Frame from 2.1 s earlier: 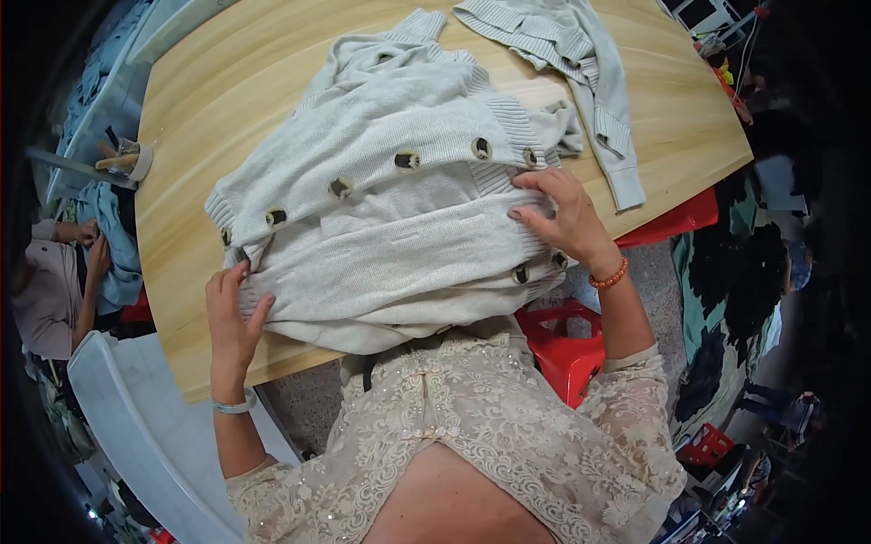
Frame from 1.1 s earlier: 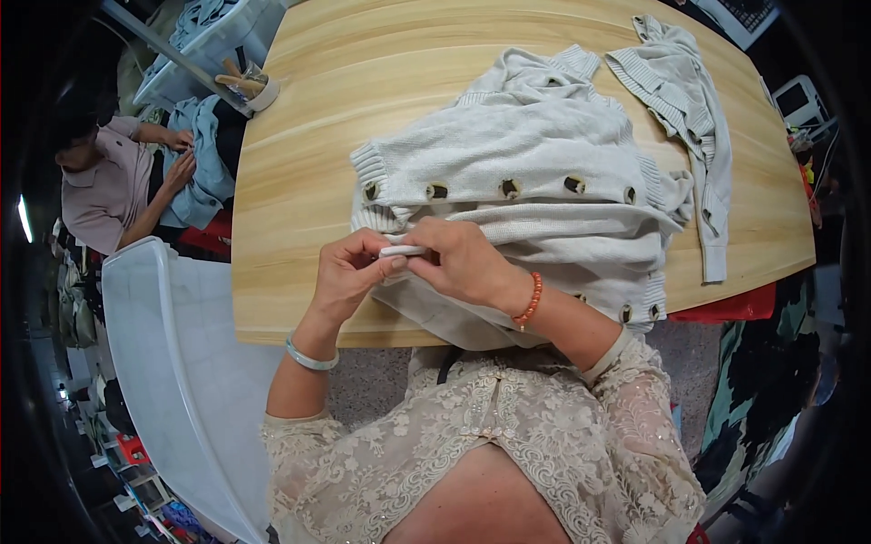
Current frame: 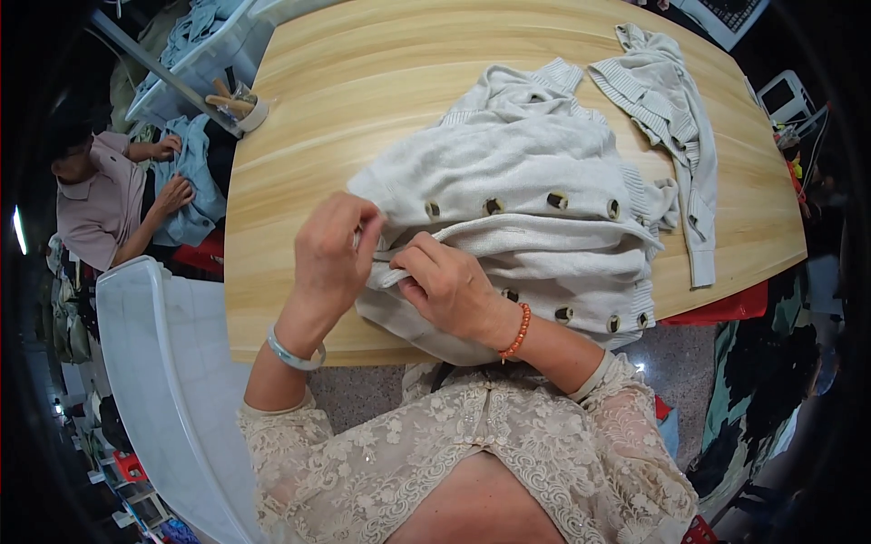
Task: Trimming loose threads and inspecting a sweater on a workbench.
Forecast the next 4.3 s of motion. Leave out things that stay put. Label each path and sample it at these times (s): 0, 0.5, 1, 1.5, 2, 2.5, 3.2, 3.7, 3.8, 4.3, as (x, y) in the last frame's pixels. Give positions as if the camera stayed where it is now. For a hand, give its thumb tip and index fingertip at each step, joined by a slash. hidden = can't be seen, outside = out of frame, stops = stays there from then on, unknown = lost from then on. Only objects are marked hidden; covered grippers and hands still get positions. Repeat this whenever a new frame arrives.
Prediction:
light grey buttoned knit cardigan: (501, 211) (510, 206) (512, 204) (496, 217) (508, 217) (528, 208) (534, 204) (514, 217) (511, 217) (528, 212)
left hand: (380, 222)/(374, 218) (401, 255)/(404, 243) (384, 256)/(392, 244) (356, 240)/(359, 229) (425, 229)/(424, 211) (416, 226)/(418, 222) (397, 243)/(412, 239) (432, 229)/(429, 214) (466, 224)/(473, 207) (490, 224)/(487, 222)
right hand: (408, 282)/(401, 263) (420, 278)/(413, 238) (426, 266)/(410, 239) (446, 265)/(440, 253) (438, 266)/(438, 258) (426, 259)/(439, 231) (444, 265)/(438, 250) (492, 269)/(492, 256) (490, 271)/(489, 256) (502, 259)/(504, 235)

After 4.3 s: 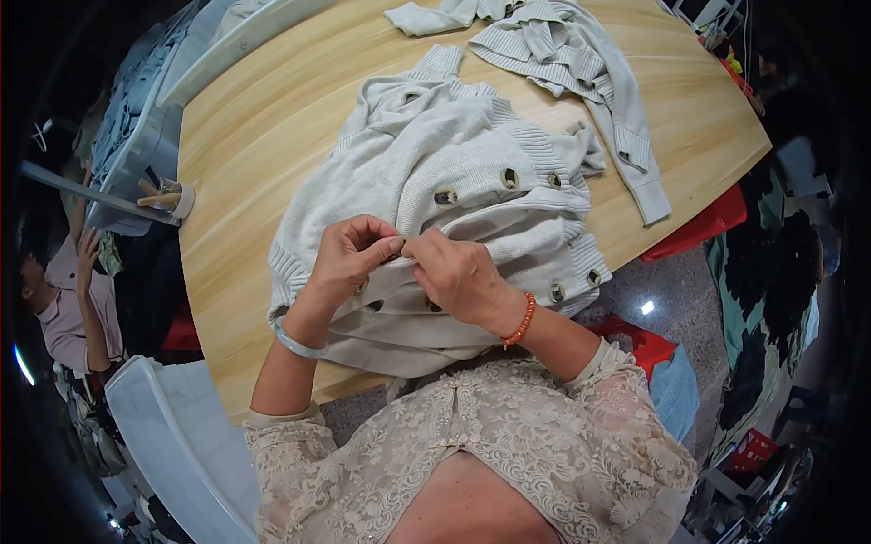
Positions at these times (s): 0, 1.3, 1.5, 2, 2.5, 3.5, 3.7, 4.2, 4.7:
light grey buttoned knit cardigan: (429, 215) (386, 225) (392, 221) (390, 221) (393, 227) (386, 238) (405, 231) (426, 233) (399, 232)
left hand: (395, 240)/(394, 238) (421, 243)/(411, 232) (477, 217)/(474, 191) (484, 212)/(481, 215) (466, 235)/(474, 225) (465, 252)/(464, 240) (460, 253)/(440, 239) (514, 225)/(513, 222) (521, 215)/(516, 213)
right hand: (418, 269)/(409, 247) (497, 241)/(491, 234) (503, 239)/(494, 229) (498, 239)/(490, 212) (495, 239)/(482, 213) (496, 257)/(485, 249) (518, 250)/(522, 241) (538, 255)/(533, 241) (533, 242)/(528, 207)

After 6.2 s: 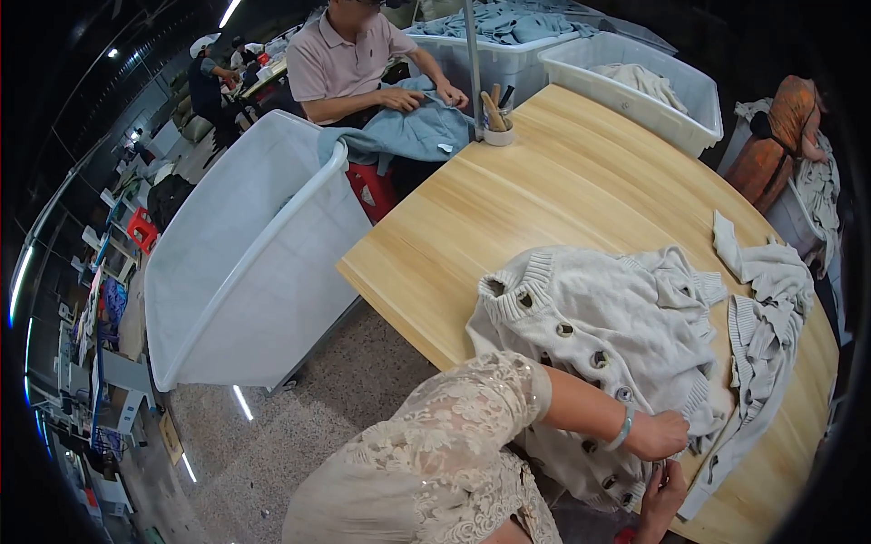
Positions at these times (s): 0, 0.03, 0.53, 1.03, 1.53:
left hand: (659, 452)/(663, 447) (660, 452)/(665, 447) (670, 447)/(670, 439) (678, 443)/(675, 439) (668, 442)/(672, 435)
right hand: (660, 471)/(664, 469) (659, 471)/(663, 469) (663, 471)/(670, 462) (673, 458)/(687, 444) (675, 448)/(682, 435)

